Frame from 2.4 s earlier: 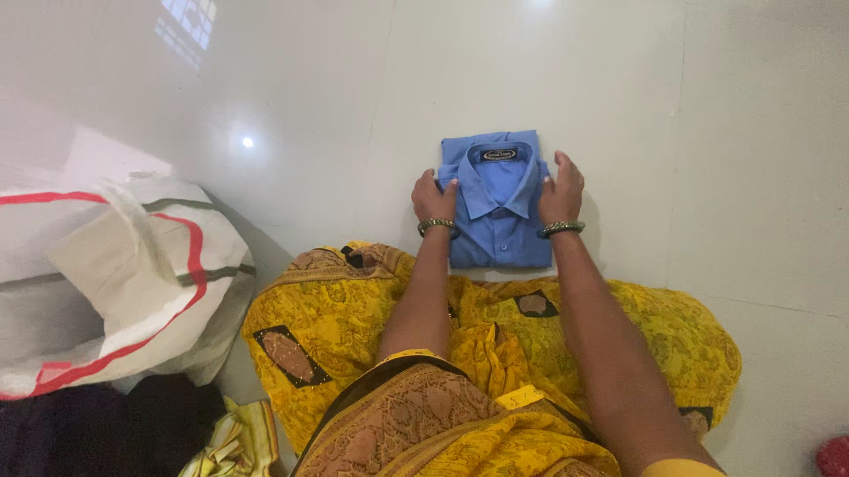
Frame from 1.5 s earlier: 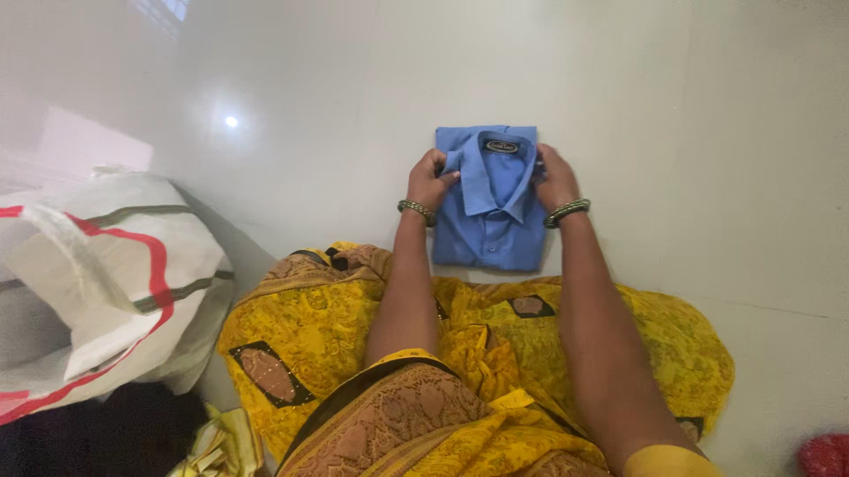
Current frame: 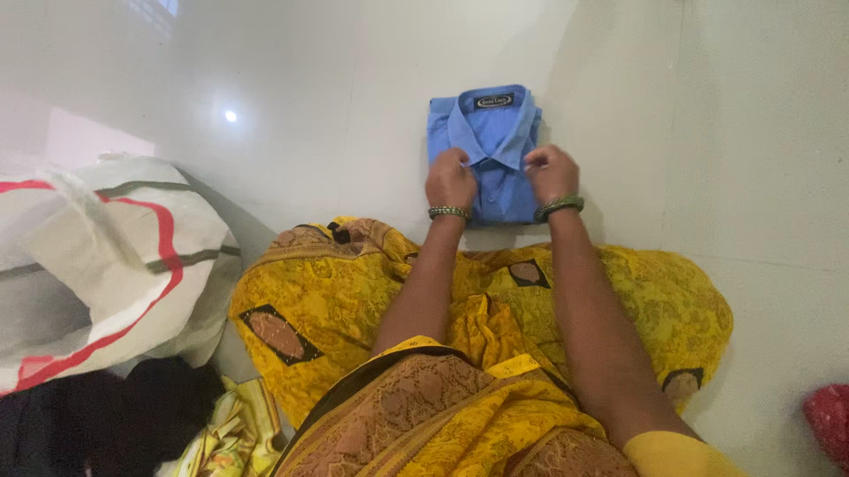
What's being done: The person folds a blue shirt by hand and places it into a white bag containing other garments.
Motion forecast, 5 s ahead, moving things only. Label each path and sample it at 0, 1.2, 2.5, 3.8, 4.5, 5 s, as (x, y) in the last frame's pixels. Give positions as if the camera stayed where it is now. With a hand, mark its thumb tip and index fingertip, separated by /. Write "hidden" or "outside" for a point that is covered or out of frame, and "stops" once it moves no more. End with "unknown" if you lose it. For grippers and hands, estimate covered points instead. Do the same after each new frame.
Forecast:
blue collared shirt: (486, 156) (480, 179) (467, 186) stops
left hand: (462, 164)/(464, 158) (463, 189)/(453, 174) (458, 169)/(438, 148) (449, 145)/(416, 130) (474, 169)/(471, 132) (422, 150)/(424, 137)
right hand: (529, 167)/(528, 160) (528, 186)/(523, 171) (478, 174)/(479, 149) (527, 138)/(539, 131) (488, 164)/(494, 139) (503, 164)/(498, 151)

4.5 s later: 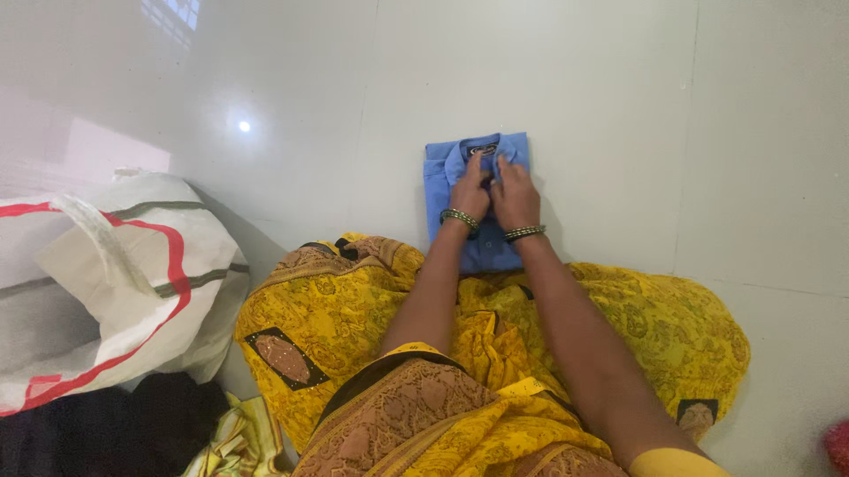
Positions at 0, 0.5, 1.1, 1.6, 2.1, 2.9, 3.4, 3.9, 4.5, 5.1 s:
blue collared shirt: (479, 203) (481, 202) (479, 193) (479, 192) (480, 180) (485, 176) (485, 174) (485, 186) stops
left hand: (482, 186)/(479, 150) (431, 167)/(433, 154) (466, 222)/(466, 209) (473, 232)/(451, 198) (466, 204)/(445, 175) (435, 202)/(404, 184) (471, 216)/(455, 187) (457, 225)/(435, 198) (475, 206)/(460, 179) (480, 200)/(454, 164)
right hand: (496, 183)/(503, 157) (511, 182)/(507, 169) (506, 219)/(500, 196) (493, 229)/(507, 204) (487, 199)/(510, 176) (530, 200)/(564, 185) (492, 209)/(514, 184) (508, 224)/(534, 198) (500, 204)/(515, 180) (499, 192)/(517, 164)

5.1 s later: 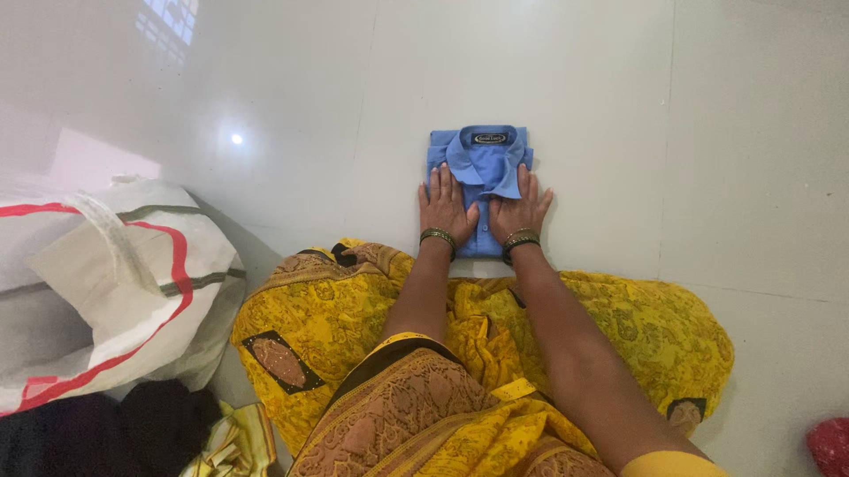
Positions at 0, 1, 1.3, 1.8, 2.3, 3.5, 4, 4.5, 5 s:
left hand: (476, 205)/(450, 169) (431, 194)/(402, 175) (477, 206)/(462, 176) (436, 204)/(415, 183) (472, 211)/(459, 182) (447, 197)/(431, 171) (483, 225)/(477, 192) (511, 266)/(508, 226) (510, 274)/(512, 229)
right hand: (495, 197)/(511, 171) (533, 198)/(563, 186) (491, 208)/(513, 194) (528, 206)/(556, 192) (486, 210)/(508, 191) (502, 201)/(527, 178) (510, 212)/(515, 189) (499, 209)/(510, 183) (523, 181)/(533, 147)

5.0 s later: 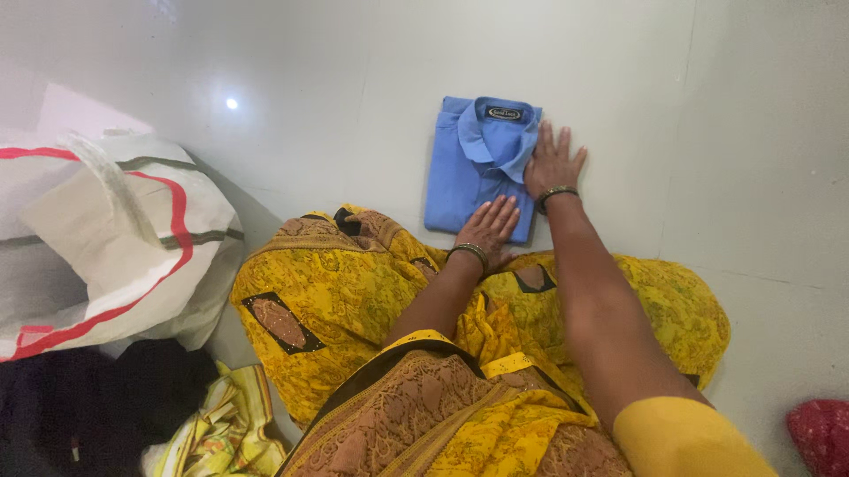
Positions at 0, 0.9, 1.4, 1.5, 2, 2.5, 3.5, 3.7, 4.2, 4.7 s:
blue collared shirt: (483, 168) (487, 169) (492, 165) (493, 166) (496, 164) (481, 161) (472, 163) (474, 165) (456, 162) (456, 164)
left hand: (515, 254)/(519, 209) (456, 188)/(456, 189) (471, 187)/(463, 159) (473, 181)/(464, 154) (471, 161)/(463, 132) (460, 178)/(436, 153) (495, 223)/(495, 168) (494, 228)/(490, 173) (479, 209)/(478, 175) (483, 225)/(481, 183)
right hand: (531, 160)/(543, 125) (460, 211)/(461, 184) (456, 229)/(455, 190) (457, 224)/(457, 187) (451, 224)/(462, 187) (475, 230)/(466, 202) (500, 217)/(524, 178) (488, 228)/(530, 186) (489, 209)/(488, 189) (465, 187)/(479, 172)

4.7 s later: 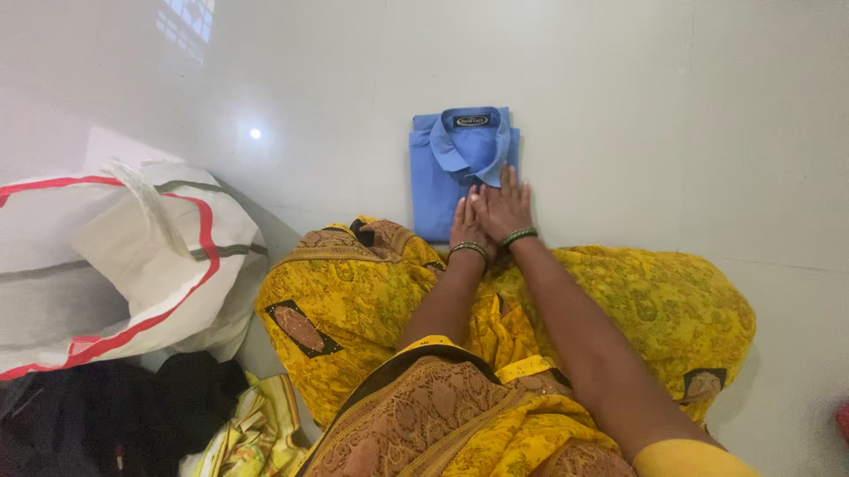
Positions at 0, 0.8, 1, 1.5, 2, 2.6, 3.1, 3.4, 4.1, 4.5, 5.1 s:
left hand: (495, 232)/(490, 192) (507, 228)/(490, 188) (504, 230)/(487, 194) (451, 189)/(435, 169) (449, 161)/(427, 138) (403, 141)/(368, 137) (434, 158)/(431, 149) (453, 160)/(449, 142) (431, 171)/(427, 149) (434, 157)/(423, 133) (424, 153)/(403, 133)
right hand: (474, 197)/(487, 181) (514, 165)/(522, 141) (469, 168)/(474, 144) (450, 201)/(448, 170) (439, 209)/(447, 168) (435, 212)/(441, 177) (502, 171)/(507, 156) (476, 177)/(481, 148) (488, 179)/(500, 151) (470, 170)/(496, 141) (486, 166)/(507, 137)

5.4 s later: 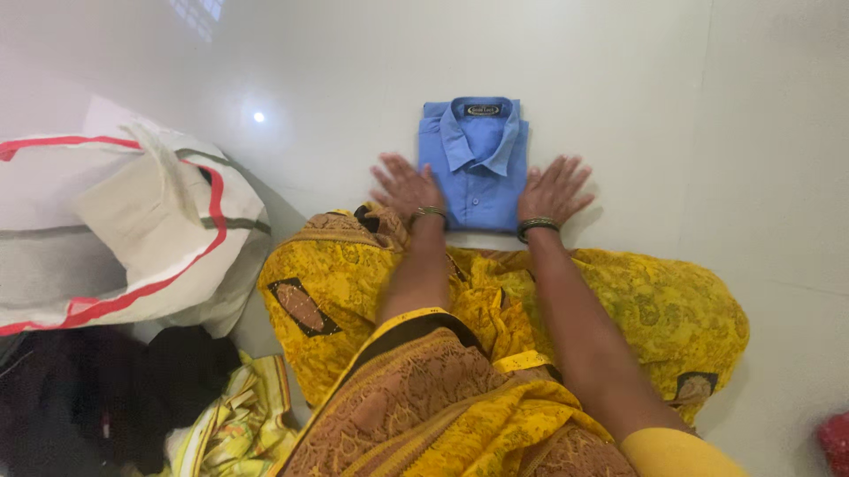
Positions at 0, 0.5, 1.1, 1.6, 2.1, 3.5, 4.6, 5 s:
blue collared shirt: (472, 166) (480, 153) (473, 144) (475, 147) (471, 147) (484, 188) (495, 186) (491, 184)
left hand: (426, 166)/(394, 153) (474, 176)/(450, 153) (441, 170)/(410, 155) (473, 177)/(448, 152) (458, 176)/(430, 154) (459, 171)/(428, 188) (508, 173)/(470, 170) (513, 181)/(498, 167)
right hand: (535, 172)/(562, 157) (490, 180)/(515, 160) (530, 172)/(560, 154) (496, 185)/(515, 159) (509, 180)/(536, 153) (520, 177)/(543, 172) (511, 196)/(526, 181) (495, 217)/(493, 197)

